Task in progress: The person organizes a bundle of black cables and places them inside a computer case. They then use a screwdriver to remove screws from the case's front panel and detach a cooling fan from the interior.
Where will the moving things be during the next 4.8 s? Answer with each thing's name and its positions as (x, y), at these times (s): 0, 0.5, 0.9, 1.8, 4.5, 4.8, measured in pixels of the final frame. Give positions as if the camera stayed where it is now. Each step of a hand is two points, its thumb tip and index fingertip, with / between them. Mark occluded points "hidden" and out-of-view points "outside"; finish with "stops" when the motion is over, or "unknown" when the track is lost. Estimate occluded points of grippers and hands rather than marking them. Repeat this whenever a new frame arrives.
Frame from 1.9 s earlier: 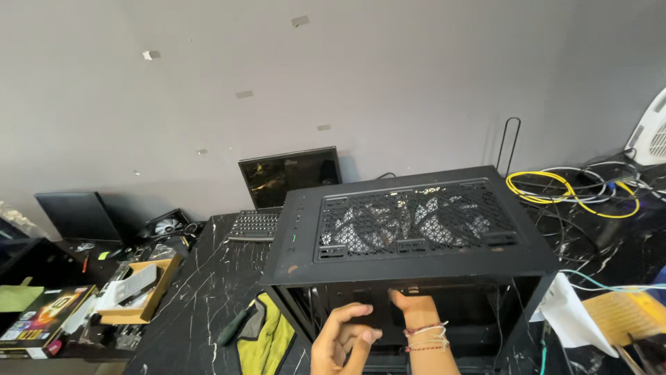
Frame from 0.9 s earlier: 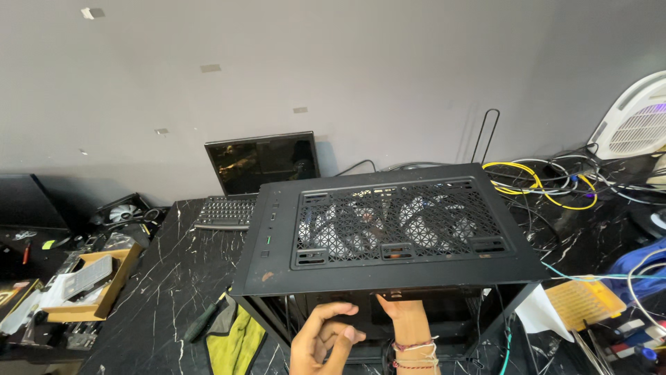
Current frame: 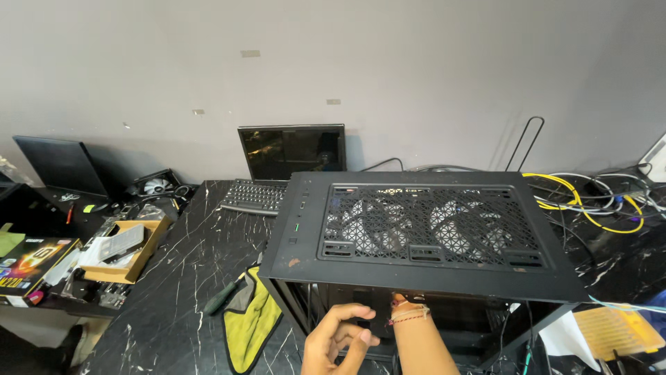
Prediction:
black computer case: (416, 266) (416, 266) (416, 266) (416, 266) (403, 191) (409, 197)
bundle of black cables: hidden (401, 361) (408, 373) (414, 367) hidden hidden
left hand: (368, 337)/(369, 319) (386, 346)/(388, 329) (405, 355)/(408, 340) (417, 296)/(421, 301) (401, 228)/(412, 203) (428, 255)/(441, 204)
right hand: (409, 320)/(443, 305) (400, 275)/(410, 261) (421, 302)/(423, 330) (443, 309)/(441, 296) unknown

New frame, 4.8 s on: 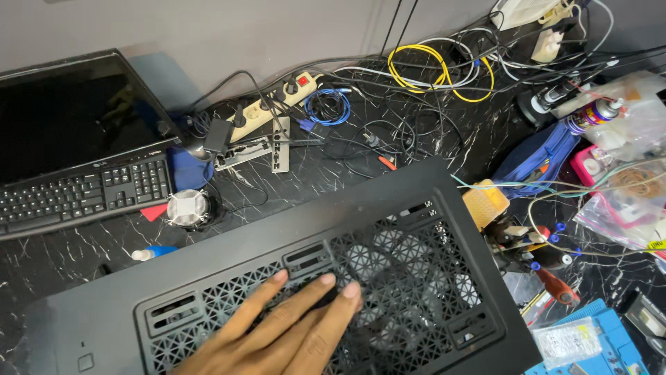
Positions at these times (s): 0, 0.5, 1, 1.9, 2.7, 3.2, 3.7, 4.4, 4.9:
black computer case: (302, 294) (307, 294) (315, 315) (322, 320) (350, 305) (358, 301) (339, 308) (304, 336) (296, 323)
left hand: outside/(358, 294) outside/(313, 267) outside outside/(191, 255) (162, 339)/(192, 300) outside/(199, 323) outside/(226, 364) outside outside

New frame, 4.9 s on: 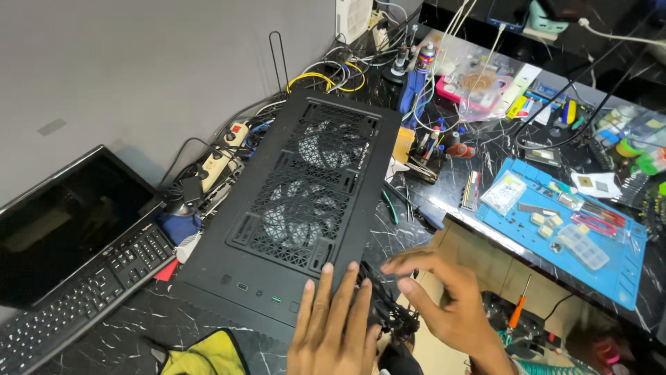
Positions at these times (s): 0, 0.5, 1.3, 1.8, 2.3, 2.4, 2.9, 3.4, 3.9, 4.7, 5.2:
black computer case: (297, 208) (302, 217) (302, 217) (302, 217) (302, 217) (302, 217) (303, 200) (334, 219) (365, 244) (357, 254) (347, 251)
left hand: (373, 325)/(369, 291) (446, 295)/(447, 281) (506, 289)/(499, 284) (481, 290)/(474, 284) (422, 324)/(410, 318) (417, 330)/(410, 327) (371, 259)/(314, 250) (429, 275)/(354, 276) (452, 334)/(387, 323) (417, 346)/(353, 361) (410, 345)/(358, 360)
right hand: (400, 285)/(393, 277) (471, 281)/(462, 276) (541, 279)/(524, 288) (515, 283)/(508, 276) (465, 276)/(455, 269) (450, 260)/(440, 255) (347, 125)/(349, 108) (389, 131)/(396, 120) (448, 168)/(459, 151) (459, 219)/(463, 196) (459, 235)/(457, 212)

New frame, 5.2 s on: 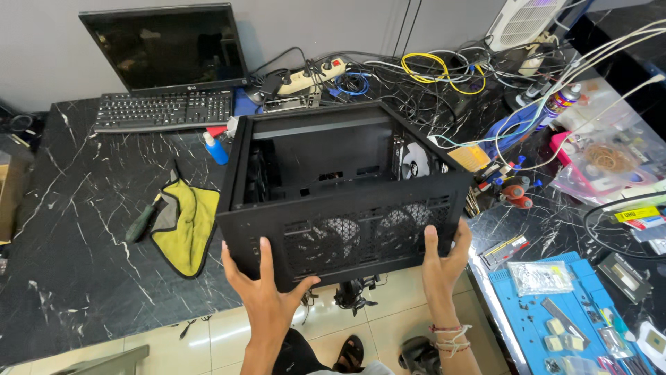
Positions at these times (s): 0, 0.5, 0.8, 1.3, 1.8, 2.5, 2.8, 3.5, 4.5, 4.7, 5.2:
black computer case: (338, 193) (337, 188) (338, 181) (333, 177) (334, 182) stops
left hand: (318, 283)/(266, 247) (314, 276)/(273, 253) (304, 275)/(284, 252) (301, 297)/(287, 257) (310, 304)/(300, 313) (320, 334)/(322, 328) (325, 300)/(328, 297) (329, 289)/(326, 291) (329, 296)/(326, 300) (329, 294)/(324, 300) (311, 303)/(307, 309)
right hand: (433, 235)/(452, 222) (418, 243)/(437, 226) (411, 234)/(436, 222) (402, 237)/(430, 231) (371, 292)/(367, 291) (375, 337)/(384, 318) (369, 298)/(374, 286) (352, 325)/(358, 311) (349, 310)/(354, 301) (344, 310)/(350, 300) (332, 302)/(329, 306)

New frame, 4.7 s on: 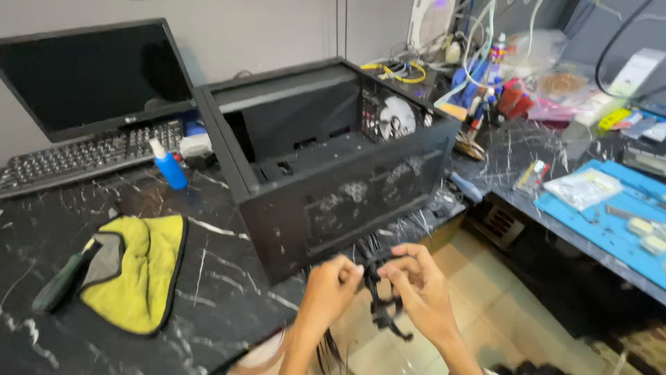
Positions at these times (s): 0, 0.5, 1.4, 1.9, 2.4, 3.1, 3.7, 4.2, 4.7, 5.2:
green-handled screwdriver: (65, 278) (65, 278) (75, 276) (122, 320) (207, 314) (348, 308) (343, 271) (351, 274) (352, 266) (353, 268)
bundle of black cables: (382, 292) (373, 291) hidden hidden (380, 267) stops
left hand: (359, 275)/(355, 288) (341, 284)/(338, 297) (55, 317)/(60, 301) unknown
right hand: (390, 273)/(391, 260) (370, 257)/(369, 267) (116, 298)/(125, 268) (131, 330)/(128, 325) (203, 332)/(198, 336) (341, 317)/(332, 336) (339, 283)/(327, 295) (349, 266)/(332, 292) (349, 289)/(355, 288) (357, 304)/(360, 255)

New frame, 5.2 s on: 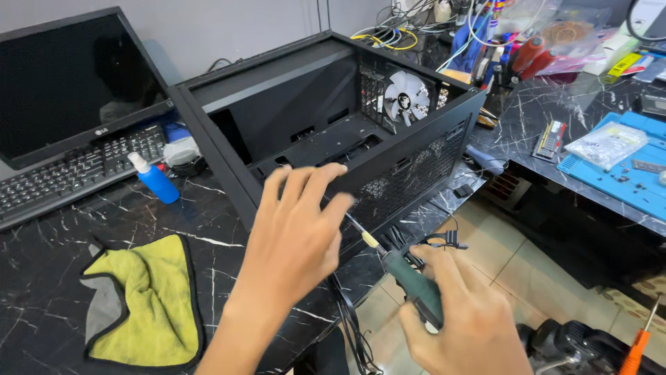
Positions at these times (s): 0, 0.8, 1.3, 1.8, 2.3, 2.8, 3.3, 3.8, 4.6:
green-handled screwdriver: (398, 267) (397, 265) (400, 265) (399, 265) (400, 263) (402, 263) (403, 260) (420, 268) (431, 270)
left hand: (321, 218)/(336, 211) (311, 208)/(341, 198) (316, 211)/(323, 230) (309, 210)/(331, 214) (315, 210)/(325, 225) (313, 210)/(326, 223) (321, 205)/(324, 229) (332, 197)/(333, 221) (339, 202)/(334, 221)
right hand: (417, 311)/(413, 256) (417, 295)/(413, 290) (419, 295)/(415, 280) (421, 299)/(421, 287) (427, 296)/(430, 286) (422, 303)/(423, 275) (416, 296)/(419, 266) (443, 299)/(445, 286) (443, 296)/(460, 293)

